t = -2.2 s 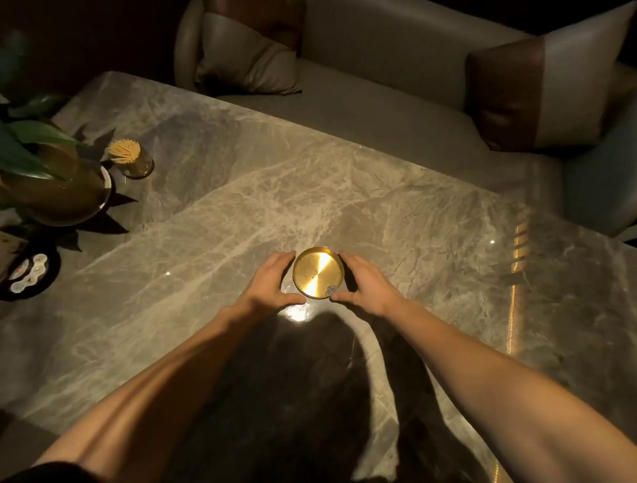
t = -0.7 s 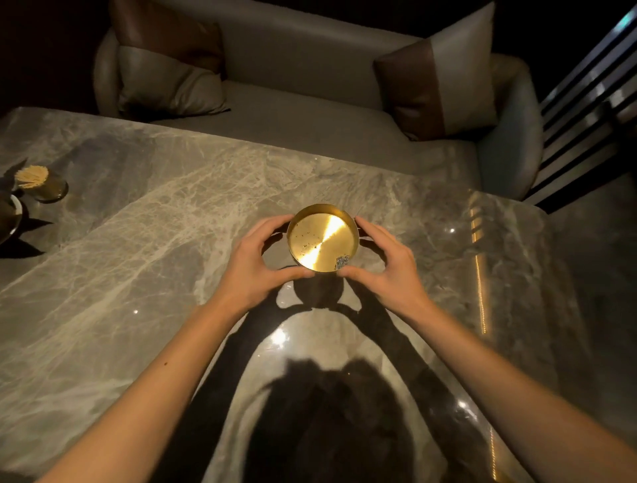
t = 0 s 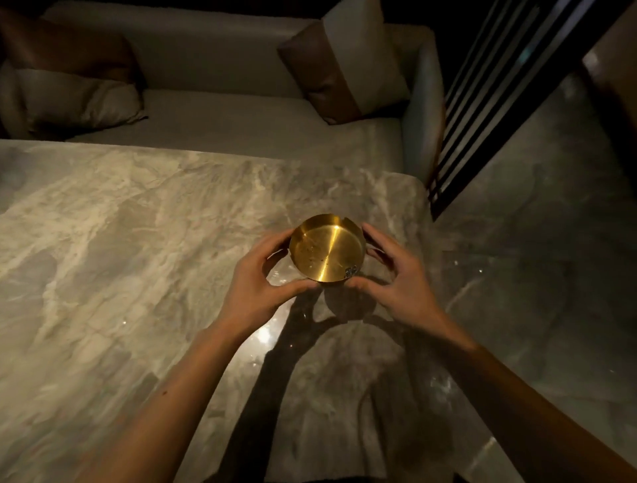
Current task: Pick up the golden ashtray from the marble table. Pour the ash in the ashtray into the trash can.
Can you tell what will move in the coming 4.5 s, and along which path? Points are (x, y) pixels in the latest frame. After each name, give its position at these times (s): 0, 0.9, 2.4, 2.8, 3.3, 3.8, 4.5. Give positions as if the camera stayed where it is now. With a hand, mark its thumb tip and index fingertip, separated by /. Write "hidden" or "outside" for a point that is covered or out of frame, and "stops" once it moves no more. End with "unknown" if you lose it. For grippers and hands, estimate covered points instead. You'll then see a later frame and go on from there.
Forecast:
round golden metal ashtray: (327, 248) (396, 280) (495, 335) (465, 341) (447, 348) (435, 347) (427, 344)
left hand: (321, 286)/(303, 229) (393, 308)/(381, 260) (502, 356)/(475, 323) (470, 360)/(450, 334) (452, 363)/(437, 346) (440, 359)/(424, 345) (428, 352)/(426, 345)
right hand: (344, 284)/(361, 221) (412, 308)/(426, 268) (510, 354)/(510, 325) (476, 357)/(473, 334) (457, 358)/(453, 344) (445, 355)/(443, 341) (436, 344)/(434, 342)

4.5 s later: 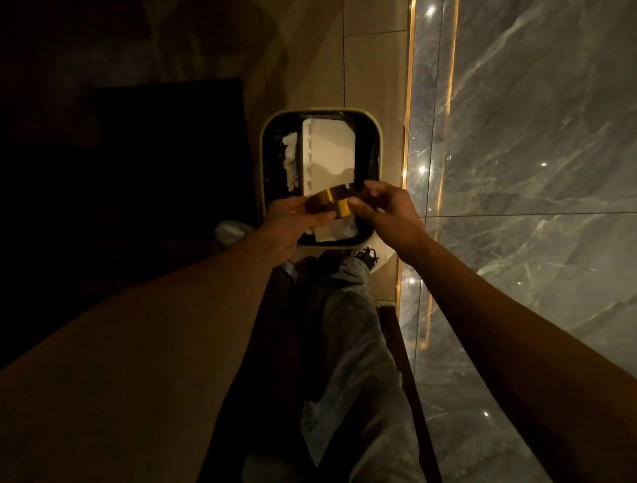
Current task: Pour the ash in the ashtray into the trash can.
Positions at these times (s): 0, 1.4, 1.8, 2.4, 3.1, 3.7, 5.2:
round golden metal ashtray: (334, 201) (335, 188) (341, 186) (339, 187) stops
left hand: (333, 220)/(332, 204) (338, 209)/(315, 173) (341, 224)/(315, 167) (343, 218)/(324, 158) (346, 220)/(326, 154) (346, 223)/(327, 166) (350, 223)/(324, 165)
right hand: (351, 203)/(354, 192) (363, 197)/(356, 176) (367, 199)/(361, 174) (361, 195)/(355, 168) (352, 201)/(347, 167) (342, 205)/(334, 170) (341, 207)/(337, 173)

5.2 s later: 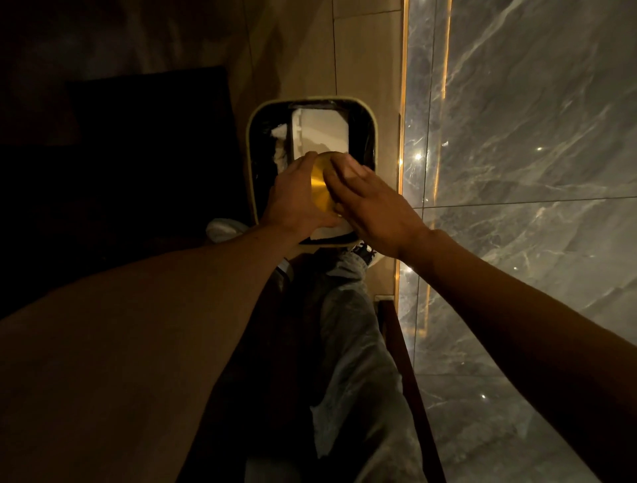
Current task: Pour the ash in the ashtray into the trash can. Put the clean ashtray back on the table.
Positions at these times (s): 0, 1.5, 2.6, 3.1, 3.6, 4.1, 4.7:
round golden metal ashtray: (328, 183) (358, 176) hidden hidden hidden hidden hidden
left hand: (346, 221)/(316, 159) (322, 151)/(324, 142) unknown
right hand: (335, 204)/(331, 168) (397, 169)/(389, 164) unknown

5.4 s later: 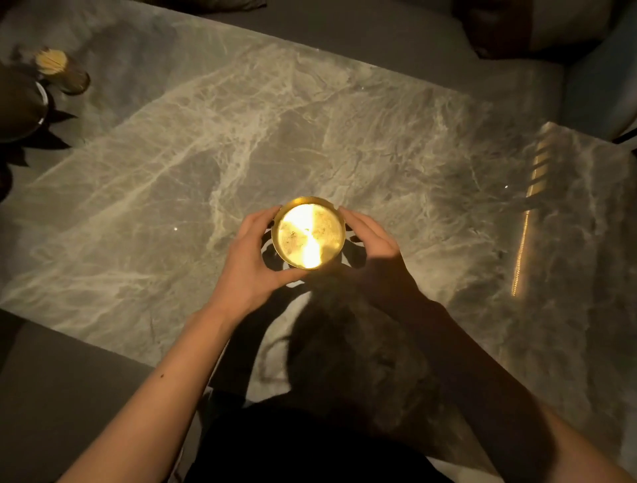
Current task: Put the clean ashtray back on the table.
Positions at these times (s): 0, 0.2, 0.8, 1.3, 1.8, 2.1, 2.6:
round golden metal ashtray: (309, 233) (256, 211) (29, 195) outside outside stops
left hand: (308, 271)/(284, 206) (252, 247)/(237, 188) (10, 229)/(8, 178) outside outside outside outside
right hand: (311, 261)/(335, 211) (253, 233)/(279, 191) (44, 223)/(61, 173) outside outside outside outside

